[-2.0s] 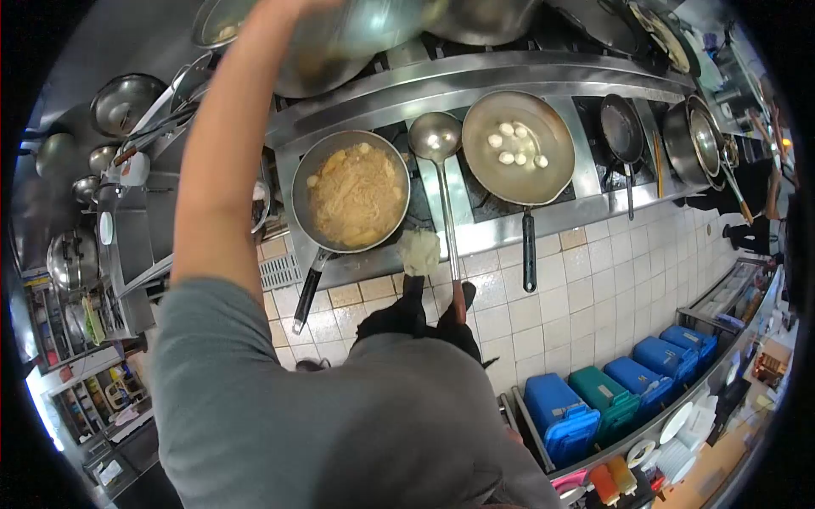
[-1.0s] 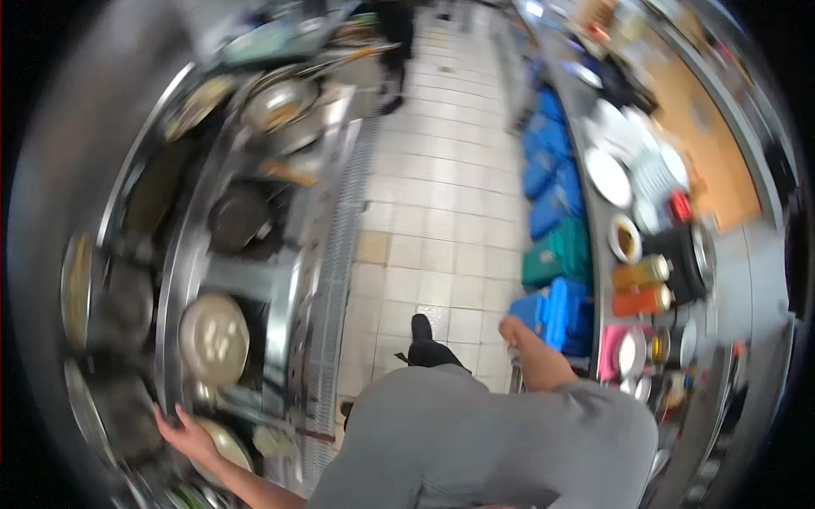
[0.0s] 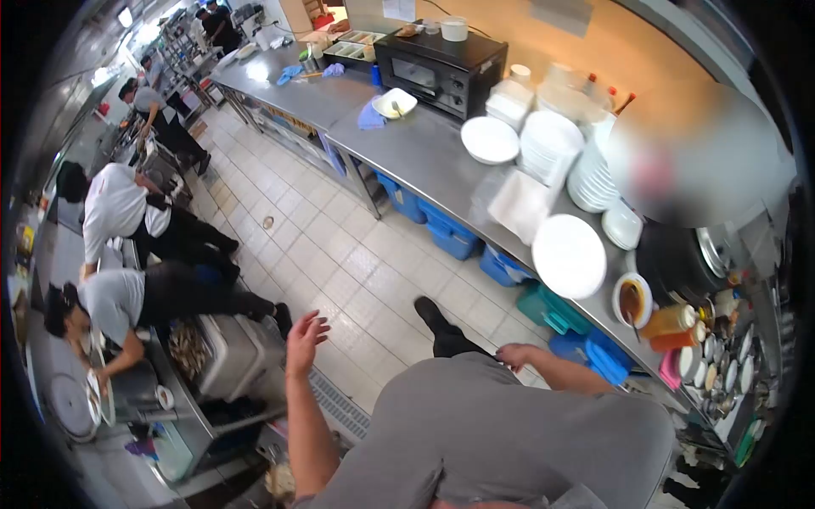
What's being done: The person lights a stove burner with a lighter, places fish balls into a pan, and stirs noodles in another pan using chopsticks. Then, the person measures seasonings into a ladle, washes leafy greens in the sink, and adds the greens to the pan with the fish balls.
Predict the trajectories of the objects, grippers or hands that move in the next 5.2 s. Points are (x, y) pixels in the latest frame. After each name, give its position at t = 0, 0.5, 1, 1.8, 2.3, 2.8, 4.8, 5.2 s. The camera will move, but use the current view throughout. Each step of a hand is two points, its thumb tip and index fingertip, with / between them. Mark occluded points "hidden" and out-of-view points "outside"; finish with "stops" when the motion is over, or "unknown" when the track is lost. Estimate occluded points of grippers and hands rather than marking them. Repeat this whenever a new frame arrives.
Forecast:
left hand: (317, 321)/(318, 311) (296, 305)/(298, 308) (264, 124)/(266, 125) (358, 39)/(359, 40) (355, 38)/(358, 40) (360, 40)/(363, 39) (393, 104)/(396, 102) (552, 276)/(557, 273)
right hand: (493, 354)/(496, 358) (336, 152)/(338, 150) (284, 97)/(288, 95) (288, 185)/(289, 193) (273, 181)/(278, 190) (270, 177)/(275, 187) (413, 309)/(414, 310) (368, 379)/(367, 385)

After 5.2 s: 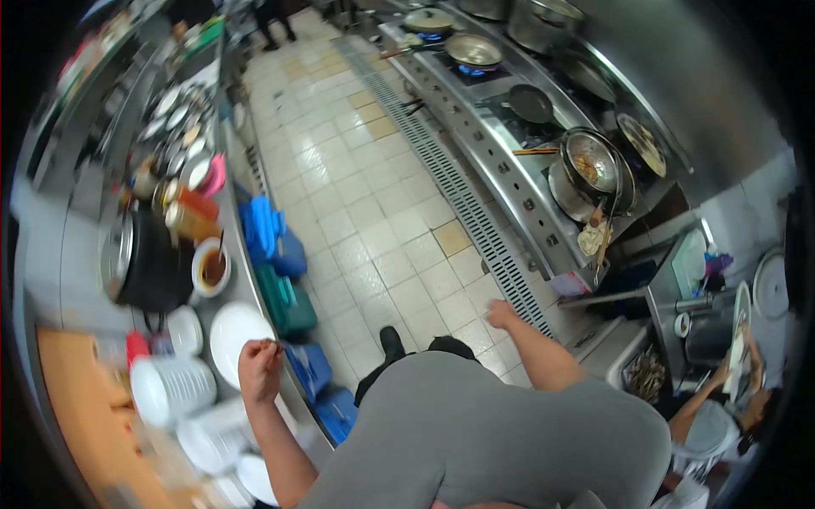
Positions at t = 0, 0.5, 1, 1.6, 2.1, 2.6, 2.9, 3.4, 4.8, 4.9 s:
long steel ladle with wooden handle: hidden (423, 43) (423, 43) (423, 43) (424, 29) outside outside stops
left hand: (268, 343)/(263, 342) outside (470, 6)/(472, 8) (403, 15)/(408, 8) (276, 51)/(273, 54) outside outside outside outside outside
right hand: (486, 317)/(489, 310) (498, 326)/(497, 333) (459, 116)/(465, 115) (391, 64)/(398, 76) (398, 23)/(394, 25) outside outside outside outside outside

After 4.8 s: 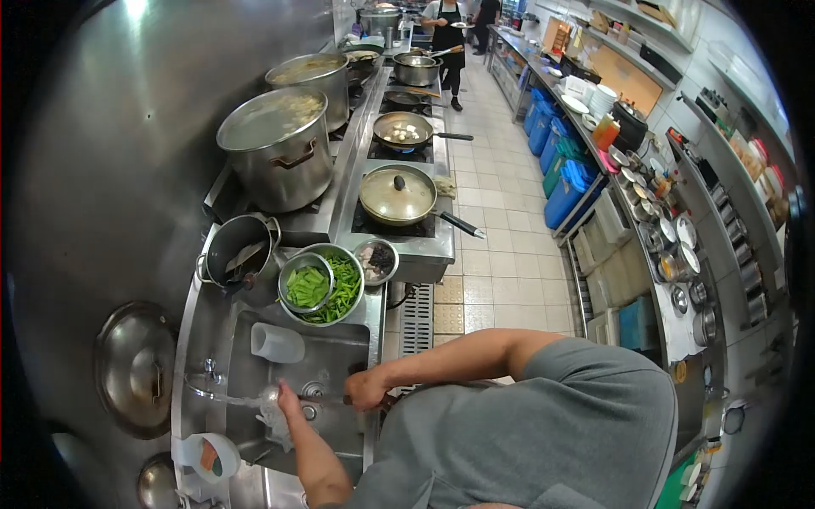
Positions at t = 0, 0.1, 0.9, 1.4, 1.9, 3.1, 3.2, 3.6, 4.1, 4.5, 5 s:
long steel ladle with wooden handle: (325, 401) (324, 387) (337, 359) (295, 388) (244, 416) (289, 387) (296, 378) (297, 395) (253, 404) (350, 367) (508, 338)
left hand: (282, 378)/(289, 383) (280, 377)/(283, 386) (275, 380)/(280, 378) (301, 374)/(299, 368) (250, 403)/(242, 399) (275, 379)/(279, 372) (281, 391)/(282, 389) (286, 393)/(287, 390) (230, 406)/(233, 397) (223, 362)/(207, 361) (310, 434)/(298, 433)
right hand: (363, 406)/(371, 402) (363, 401)/(368, 396) (409, 330)/(373, 336) (284, 392)/(281, 386) (219, 403)/(226, 402) (315, 381)/(316, 384) (331, 374)/(334, 375) (322, 394)/(330, 392) (238, 399)/(242, 406) (412, 356)/(396, 348) (550, 346)/(555, 344)

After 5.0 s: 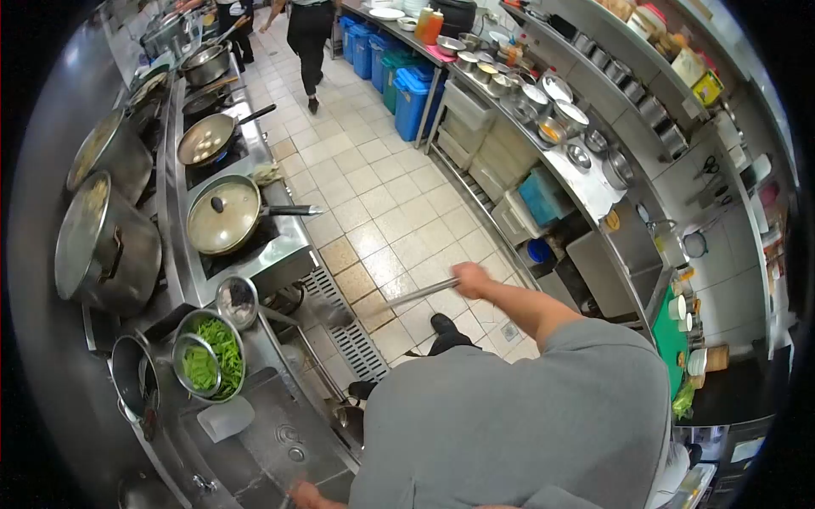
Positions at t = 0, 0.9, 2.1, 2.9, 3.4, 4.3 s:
long steel ladle with wooden handle: (405, 299) (371, 138) (390, 31) (408, 15) (415, 9) (454, 9)
small metal seasoning spoon: hidden hidden (505, 62) (492, 54) (490, 59) (486, 42)
left hand: (305, 479)/(298, 483) (373, 132)/(372, 133) (386, 22)/(384, 25) (405, 8)/(404, 13) outside outside/(445, 3)
right hand: (455, 281)/(459, 276) (523, 236)/(523, 233) (513, 58)/(512, 60) (501, 52)/(500, 55) (498, 59)/(496, 60) (499, 43)/(497, 45)

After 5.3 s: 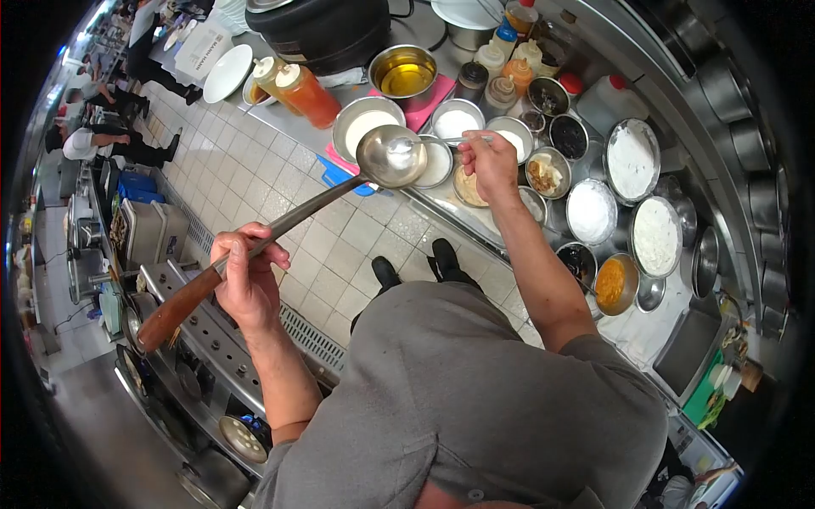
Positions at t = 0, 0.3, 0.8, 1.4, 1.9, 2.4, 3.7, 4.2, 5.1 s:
long steel ladle with wooden handle: (293, 218) (294, 217) (239, 242) (272, 213) (341, 198) (367, 187) (246, 449) (236, 450) (252, 460)
small metal seasoning spoon: (439, 140) (442, 138) (494, 168) (469, 156) (498, 193) (509, 170) hidden hidden hidden
left hand: (231, 240)/(248, 242) (230, 240)/(248, 243) (184, 279)/(196, 274) (215, 245)/(224, 243) (282, 216)/(288, 218) (351, 192)/(350, 199) (314, 479)/(308, 479) (257, 436)/(259, 427) outside
right hand: (469, 131)/(464, 132) (478, 132)/(473, 131) (496, 161)/(493, 155) (509, 155)/(501, 156) (518, 190)/(518, 190) (541, 174)/(540, 170) (256, 444)/(251, 442) (232, 445)/(234, 445) (254, 459)/(257, 456)

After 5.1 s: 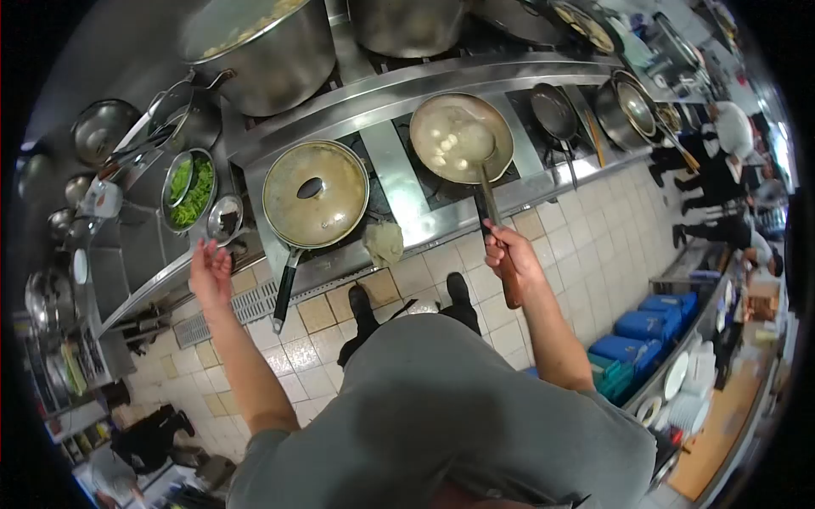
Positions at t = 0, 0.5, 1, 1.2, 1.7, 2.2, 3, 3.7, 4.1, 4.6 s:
long steel ladle with wooden handle: (490, 206) (479, 201) (462, 203) (475, 211) (476, 200) (491, 201) (451, 213) (514, 202) (409, 200) (214, 368)
small steel bowl of leafy greens: (180, 179) (180, 179) (180, 179) (180, 179) (180, 179) (180, 179) (176, 177) (174, 327) (206, 419) (171, 398)
left hand: (198, 242)/(204, 233) (178, 196)/(183, 200) (310, 186)/(311, 178) (304, 187)/(309, 181) (264, 242)/(247, 222) (169, 264)/(175, 261) (170, 190)/(175, 186) (184, 338)/(184, 330) (213, 428)/(211, 420) (184, 413)/(184, 411)
right hand: (497, 228)/(490, 224) (469, 235)/(468, 228) (450, 239)/(452, 231) (464, 239)/(468, 226) (490, 211)/(476, 207) (490, 233)/(488, 224) (457, 229)/(453, 234) (496, 248)/(500, 223) (419, 229)/(417, 224) (173, 363)/(160, 355)

